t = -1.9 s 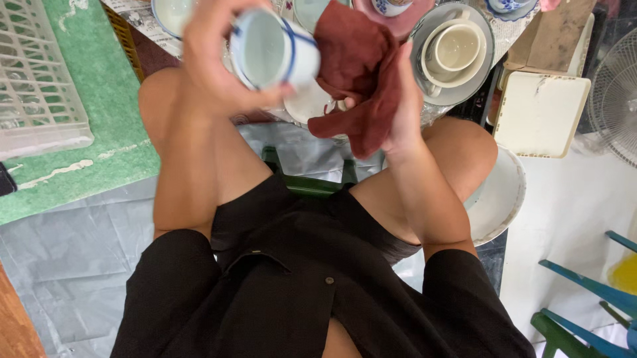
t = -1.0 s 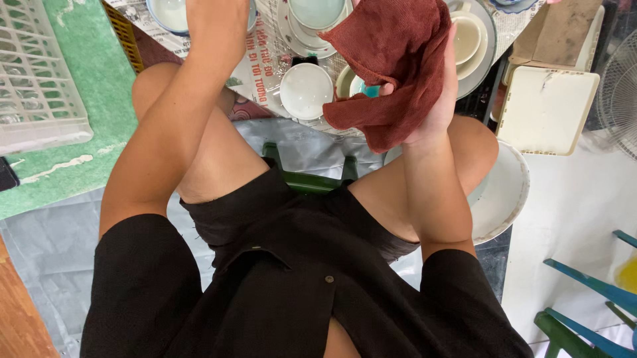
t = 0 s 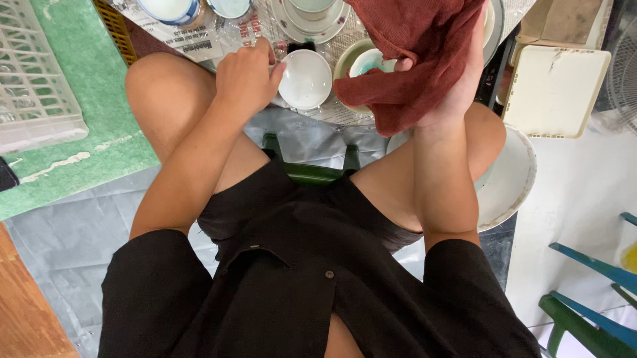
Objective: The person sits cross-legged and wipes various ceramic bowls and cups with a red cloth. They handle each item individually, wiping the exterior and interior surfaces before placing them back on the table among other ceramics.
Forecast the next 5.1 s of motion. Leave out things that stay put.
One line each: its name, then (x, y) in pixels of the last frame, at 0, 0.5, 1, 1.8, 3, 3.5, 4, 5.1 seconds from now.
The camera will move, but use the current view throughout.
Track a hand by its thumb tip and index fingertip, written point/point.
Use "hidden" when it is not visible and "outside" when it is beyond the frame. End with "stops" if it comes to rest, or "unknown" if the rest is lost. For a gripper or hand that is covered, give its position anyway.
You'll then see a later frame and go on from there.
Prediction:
red cloth: (418, 55) (420, 62) (544, 218) (556, 242) (257, 77) (262, 63) (333, 54) (369, 67)
blue patterned bowl with white interior: (305, 80) (307, 65) (545, 140) (538, 206) (196, 52) (271, 32) (272, 85) (336, 97)
left hand: (283, 68)/(269, 63) (278, 56)/(272, 59) (481, 94)/(475, 96) (492, 168)/(494, 163) (212, 43)/(253, 36) (247, 44)/(261, 23) (247, 55)/(285, 28) (352, 141)/(327, 48)
right hand: (484, 16)/outside (489, 14)/(450, 6) (555, 227)/(586, 194) (575, 278)/(580, 240) (287, 122)/(271, 86) (283, 118)/(273, 83) (393, 75)/(360, 48) (382, 86)/(370, 75)

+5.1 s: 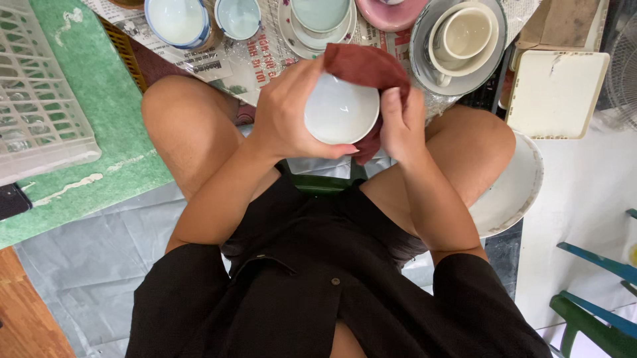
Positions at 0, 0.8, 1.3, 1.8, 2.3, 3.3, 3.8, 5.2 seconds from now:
red cloth: (370, 72) (395, 96) (342, 74) (325, 83) (311, 74) (321, 97) (309, 86) (349, 132)
blue patterned bowl with white interior: (340, 105) (333, 101) (299, 90) (290, 82) (264, 75) (262, 70) (261, 67) (327, 111)
left hand: (356, 146)/(329, 55) (301, 119)/(349, 73) (272, 108)/(300, 73) (276, 109)/(325, 84) (213, 86)/(267, 49) (299, 101)/(336, 85) (206, 69)/(269, 47) (317, 159)/(334, 63)
right hand: (384, 91)/(372, 80) (370, 112)/(382, 101) (337, 121)/(332, 109) (314, 135)/(308, 122) (327, 116)/(313, 107) (340, 135)/(317, 134) (330, 128)/(312, 125) (350, 120)/(365, 99)

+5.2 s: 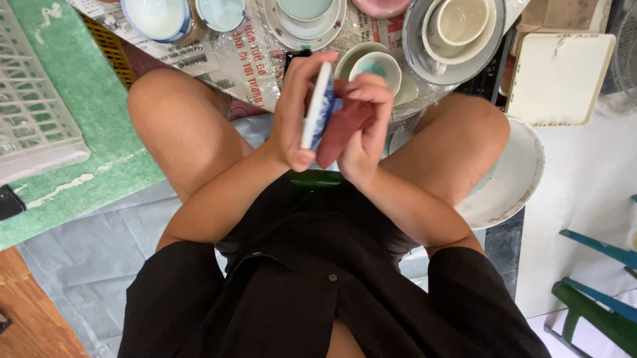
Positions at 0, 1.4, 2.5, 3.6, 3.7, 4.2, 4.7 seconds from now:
red cloth: (343, 127) (351, 112) (314, 111) (343, 118) (353, 110) (331, 152) (347, 108)
blue patterned bowl with white interior: (320, 106) (323, 102) (285, 99) (318, 102) (324, 106) (315, 100) (320, 108)
left hand: (310, 156)/(326, 56) (340, 143)/(323, 54) (276, 121)/(309, 61) (299, 124)/(343, 74) (314, 123)/(347, 73) (292, 118)/(343, 80) (310, 123)/(343, 75)
right hand: (344, 115)/(359, 92) (358, 109)/(356, 76) (299, 155)/(300, 133) (339, 104)/(346, 92) (341, 89)/(352, 79) (309, 150)/(318, 132) (328, 89)/(346, 78)

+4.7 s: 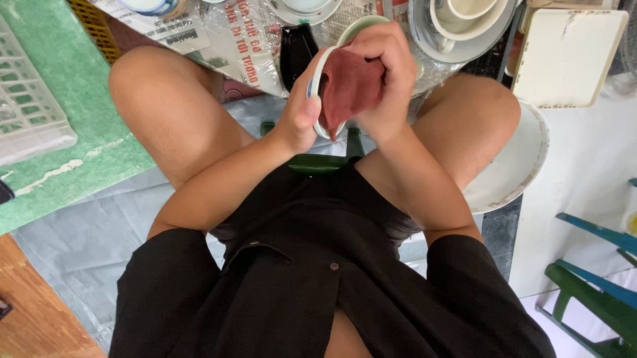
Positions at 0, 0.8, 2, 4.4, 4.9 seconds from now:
red cloth: (350, 87) (358, 88) (288, 135) (341, 127) (435, 235)
blue patterned bowl with white interior: (321, 87) (292, 67) hidden outside outside
tall white cup with black calligraphy: hidden hidden outside outside (489, 93)
left hand: (311, 103)/(347, 53) (239, 62)/(305, 13) unknown
right hand: (331, 67)/(350, 55) (340, 70)/(361, 53) (275, 139)/(280, 116) (334, 136)/(341, 108) (455, 246)/(439, 217)

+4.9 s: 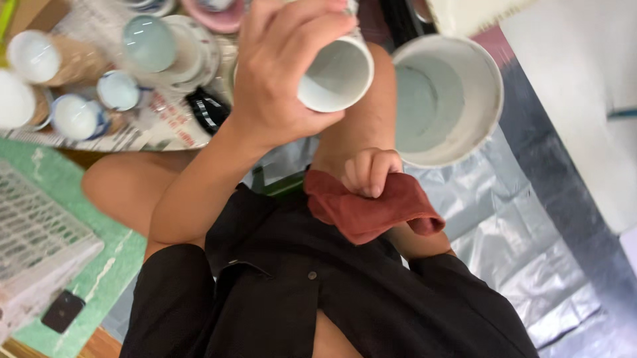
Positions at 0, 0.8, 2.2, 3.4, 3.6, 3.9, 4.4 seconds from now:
red cloth: (370, 207) (442, 232) (163, 140) (268, 112) (264, 113) (278, 135) (295, 137)
tall white cup with black calligraphy: (333, 70) (430, 106) (173, 113) (251, 128) (249, 132) (252, 136) (264, 149)
left hand: (335, 85)/(347, 22) (451, 116)/(449, 114) (172, 101)/(169, 75) (255, 153)/(213, 94) (257, 149)/(207, 96) (239, 168)/(230, 104) (231, 192)/(245, 115)
right hand: (388, 210)/(372, 189) (459, 235)/(437, 215) (234, 204)/(160, 166) (252, 165)/(225, 99) (237, 140)/(230, 85) (266, 181)/(232, 131) (295, 171)/(246, 138)

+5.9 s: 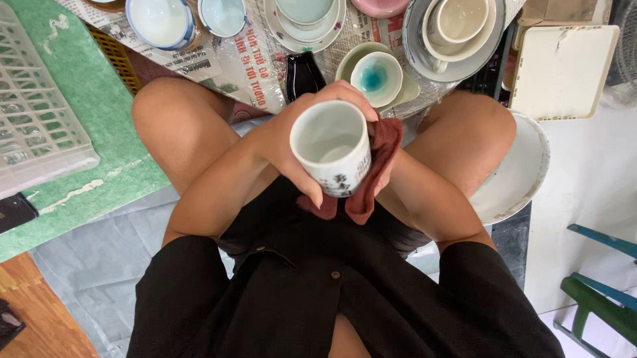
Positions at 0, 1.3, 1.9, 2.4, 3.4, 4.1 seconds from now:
red cloth: (376, 164) (356, 158) (369, 201) (424, 107) (344, 131) (271, 194)
tall white cup with black calligraphy: (332, 146) (337, 120) (323, 154) (263, 119) (314, 142) (208, 155)
left hand: (319, 203)/(367, 119) (344, 132)/(366, 93) (321, 181)/(360, 130) (277, 161)/(279, 71) (325, 168)/(323, 99) (200, 147)/(249, 156)
right hand: (316, 164)/(302, 110) (343, 148)/(340, 132) (353, 199)/(340, 175) (400, 105)/(416, 70) (345, 176)/(355, 110) (272, 191)/(271, 172)

